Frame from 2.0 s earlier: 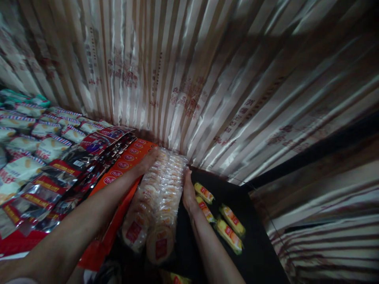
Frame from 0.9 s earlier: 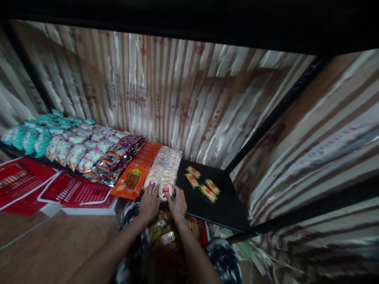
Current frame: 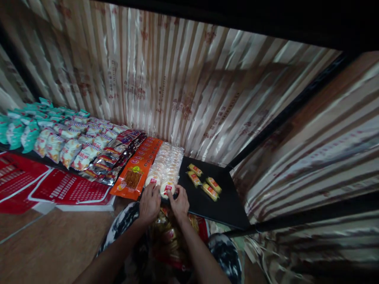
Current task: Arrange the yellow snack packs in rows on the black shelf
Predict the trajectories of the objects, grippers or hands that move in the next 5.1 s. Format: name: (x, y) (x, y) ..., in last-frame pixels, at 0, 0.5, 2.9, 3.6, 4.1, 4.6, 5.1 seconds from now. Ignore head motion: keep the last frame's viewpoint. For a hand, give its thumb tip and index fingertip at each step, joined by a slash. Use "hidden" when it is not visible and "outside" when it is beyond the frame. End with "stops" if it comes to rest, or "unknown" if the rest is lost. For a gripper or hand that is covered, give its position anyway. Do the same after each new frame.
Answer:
yellow snack pack with red label: hidden hidden hidden hidden (174, 241) (178, 246) (183, 228)
left hand: (157, 195)/(159, 185) (163, 192)/(164, 179) (168, 189)/(168, 177) (170, 234)/(175, 228) (165, 247)/(172, 233) (175, 251)/(176, 238) (178, 234)/(179, 223)
right hand: (170, 191)/(175, 188) (173, 190)/(177, 184) (191, 159)/(186, 156) (178, 240)/(173, 232) (179, 260)/(173, 246) (183, 251)/(181, 250) (195, 231)/(194, 222)

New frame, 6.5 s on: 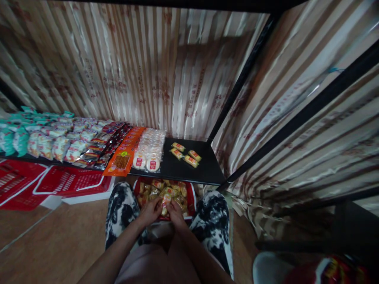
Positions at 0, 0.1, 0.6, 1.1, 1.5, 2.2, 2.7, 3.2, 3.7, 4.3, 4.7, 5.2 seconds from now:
yellow snack pack with red label: (166, 202) (165, 201) (167, 196) (167, 196) (171, 179) (179, 141) (175, 136) (170, 134) stops
yellow snack pack with red label: (176, 154) (176, 154) (176, 154) (176, 154) (176, 154) (176, 154) (176, 154) (176, 154) (176, 154) (180, 153) (184, 158) (187, 160)
left hand: (161, 207)/(163, 200) (161, 206)/(163, 199) (163, 201)/(165, 194) (164, 202)/(166, 193) (167, 184)/(168, 178) (177, 148)/(178, 145) (175, 139)/(176, 137) (173, 136)/(173, 135) (173, 136)/(173, 136) (177, 153)/(176, 149) (183, 160)/(180, 153) (187, 163)/(182, 157)
right hand: (165, 203)/(164, 201) (165, 201)/(164, 200) (167, 197)/(167, 196) (168, 197)/(169, 196) (170, 184)/(170, 180) (179, 142)/(179, 141) (176, 138)/(176, 137) (172, 137)/(172, 136) (174, 138)/(173, 137) (179, 146)/(179, 145) (182, 150)/(183, 146) (191, 149)/(190, 146)

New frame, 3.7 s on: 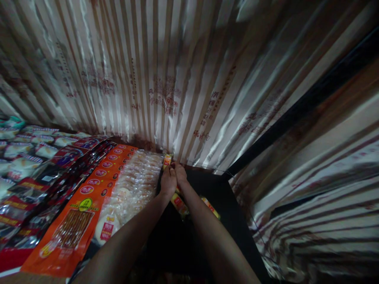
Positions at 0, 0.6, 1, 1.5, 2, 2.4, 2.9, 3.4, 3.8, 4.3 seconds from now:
yellow snack pack with red label: (179, 204) (182, 207) (189, 221) (193, 228) (183, 236) (178, 241) (176, 220) (180, 177) (179, 165) (177, 164)
left hand: (171, 169)/(172, 166) (177, 207)/(176, 193) (187, 225)/(182, 206) (193, 233)/(184, 215) (175, 246)/(174, 235) (177, 252)/(172, 249) (173, 232)/(171, 227) (176, 188)/(175, 179) (178, 175)/(177, 170) (175, 175)/(174, 169)
right hand: (172, 168)/(171, 166) (181, 187)/(180, 184) (185, 197)/(186, 187) (202, 204)/(198, 193) (207, 248)/(203, 230) (187, 241)/(186, 227) (179, 224)/(176, 217) (181, 180)/(179, 175) (181, 170)/(182, 166) (180, 168)/(180, 166)

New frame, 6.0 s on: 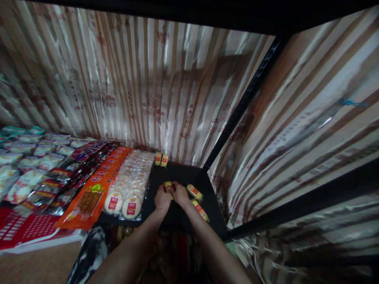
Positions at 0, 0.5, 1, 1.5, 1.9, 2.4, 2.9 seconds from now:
yellow snack pack with red label: (169, 187) (167, 195) (168, 201) (166, 199) (168, 186) (174, 166) (172, 161)
left hand: (167, 190)/(165, 186) (164, 200)/(164, 191) (158, 205)/(156, 194) (161, 200)/(162, 193) (165, 188)/(166, 183) (170, 171)/(173, 169) (166, 167)/(168, 164)
right hand: (170, 188)/(171, 184) (169, 200)/(172, 185) (170, 202)/(173, 199) (169, 203)/(171, 202) (170, 191)/(171, 190) (175, 169)/(177, 168) (173, 162)/(175, 162)

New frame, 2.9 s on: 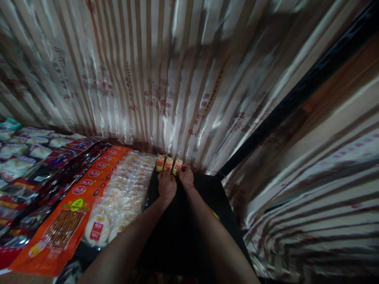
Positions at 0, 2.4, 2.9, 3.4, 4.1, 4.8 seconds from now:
yellow snack pack with red label: (215, 215) (159, 168) stops
yellow snack pack with red label: (215, 242) (215, 242) (215, 242) (215, 242) (205, 231) (194, 229)
left hand: (171, 176)/(172, 170) (161, 179)/(164, 171) unknown
right hand: (179, 168)/(181, 167) (162, 172)/(163, 169) (162, 173)/(162, 169) (159, 180)/(157, 171) (202, 219)/(200, 213) (194, 237)/(193, 227)

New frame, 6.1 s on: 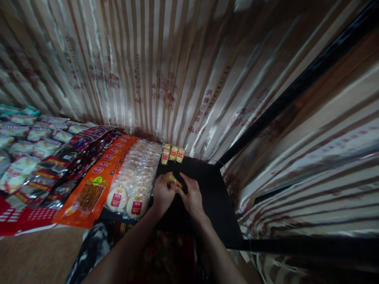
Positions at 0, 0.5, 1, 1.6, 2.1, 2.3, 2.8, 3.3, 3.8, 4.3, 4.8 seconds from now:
yellow snack pack with red label: (174, 181) (175, 168) (174, 156) (173, 159) stops
left hand: (171, 182)/(172, 174) (173, 169)/(172, 161) (171, 165)/(171, 161) (172, 170)/(172, 166) (158, 247)/(165, 241) (142, 257)/(148, 250) (137, 241)/(141, 231) (144, 219)/(141, 215) (141, 237)/(148, 231) unknown
right hand: (178, 187)/(179, 176) (176, 173)/(176, 172) (176, 160)/(178, 160) (175, 166)/(178, 164) (166, 235)/(160, 231) (151, 257)/(145, 250) (150, 244)/(146, 229) (146, 229)/(148, 226) (150, 234)/(146, 230) (155, 240)/(151, 230) (154, 255)/(154, 246)

